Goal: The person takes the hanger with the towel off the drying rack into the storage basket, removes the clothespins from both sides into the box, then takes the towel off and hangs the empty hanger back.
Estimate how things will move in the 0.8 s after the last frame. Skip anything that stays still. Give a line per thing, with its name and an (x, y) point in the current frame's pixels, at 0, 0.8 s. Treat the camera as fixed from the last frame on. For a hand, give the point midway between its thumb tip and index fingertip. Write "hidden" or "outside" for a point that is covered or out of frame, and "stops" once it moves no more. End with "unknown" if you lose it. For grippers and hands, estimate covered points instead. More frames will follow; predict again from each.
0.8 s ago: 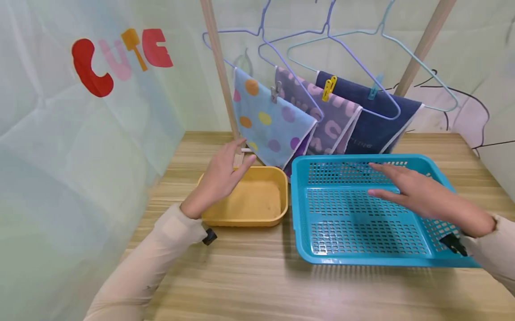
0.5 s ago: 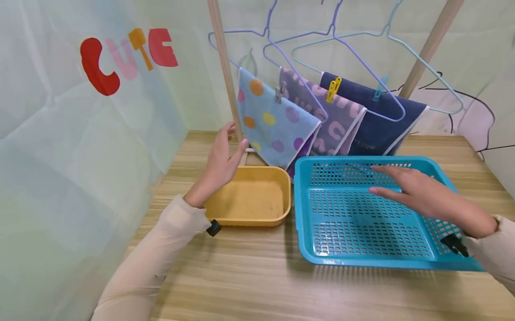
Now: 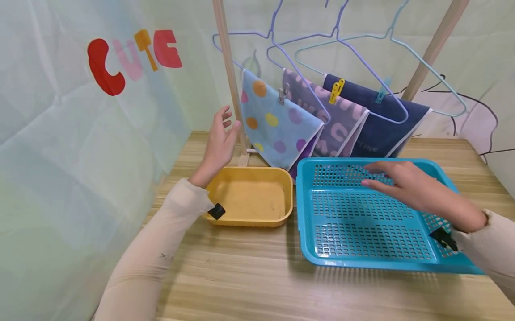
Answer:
left hand: (225, 115) (221, 91)
right hand: (353, 176) (331, 155)

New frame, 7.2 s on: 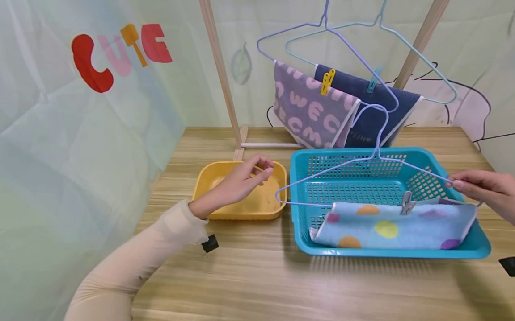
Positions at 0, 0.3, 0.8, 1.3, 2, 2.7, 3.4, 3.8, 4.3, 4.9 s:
purple wire hanger: (377, 169) (374, 170) (371, 172) (367, 172) (363, 174) stops
gray clothespin: (408, 203) (408, 205) (410, 209) (411, 208) (409, 205) (409, 205) (409, 205) (409, 205) (409, 206) (404, 189)
left hand: (263, 169) (270, 179) (278, 184) (282, 187) stops
right hand: (437, 182) (434, 182) (431, 182) (430, 186) (421, 187) (420, 187) (398, 205) (398, 206) (403, 206) (399, 190)

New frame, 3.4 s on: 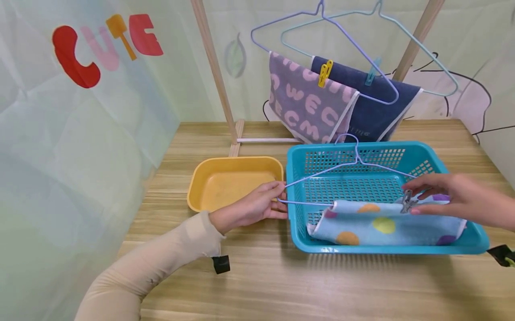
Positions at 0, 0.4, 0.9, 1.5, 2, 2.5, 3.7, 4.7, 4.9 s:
gray clothespin: (408, 202) (408, 201) (409, 203) (404, 186) (355, 164) (298, 155) (242, 203) stops
right hand: (396, 201) (396, 202) (401, 202) (398, 186) (346, 170) (284, 160) (252, 160) (331, 160) (353, 160)

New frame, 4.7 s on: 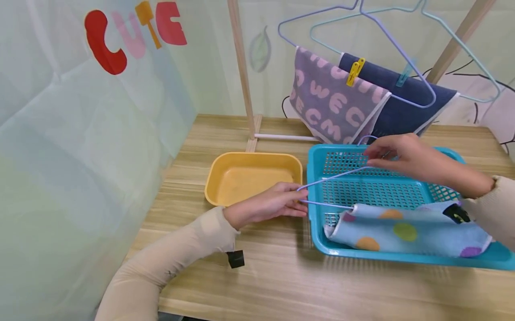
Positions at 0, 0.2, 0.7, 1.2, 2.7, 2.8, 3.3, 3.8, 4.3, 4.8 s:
light blue polka-dot towel: (408, 231) (408, 230) (410, 229) (411, 229) (410, 229) (411, 229) (412, 228) (412, 228) (421, 223) (425, 217)
left hand: (299, 194) (298, 192) (294, 185) (301, 173) (385, 211) (384, 213) (380, 209) (393, 208) (412, 199) (426, 186)
right hand: (355, 162) (378, 163) (419, 174) (433, 185) (432, 188) (432, 188) (430, 188) (435, 188) (441, 185) (441, 184)

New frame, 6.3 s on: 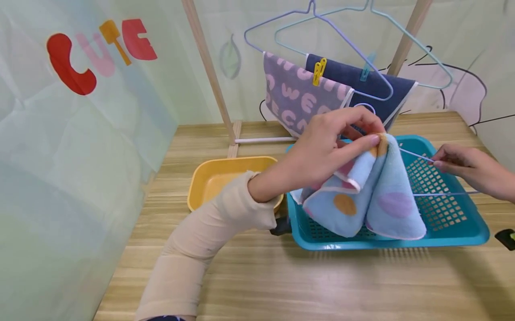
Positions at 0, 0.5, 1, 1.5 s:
purple wire hanger: (377, 155) (380, 149) (387, 148) (394, 149)
light blue polka-dot towel: (366, 190) (359, 200) (355, 198) (351, 202)
left hand: (369, 137) (355, 161) (342, 166) (311, 147)
right hand: (420, 164) (426, 158) (434, 158) (444, 159)

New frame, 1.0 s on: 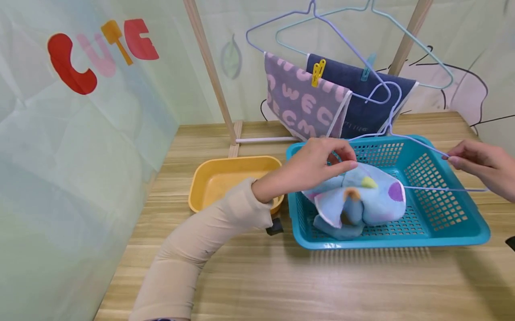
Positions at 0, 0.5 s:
left hand: (343, 166) (312, 147)

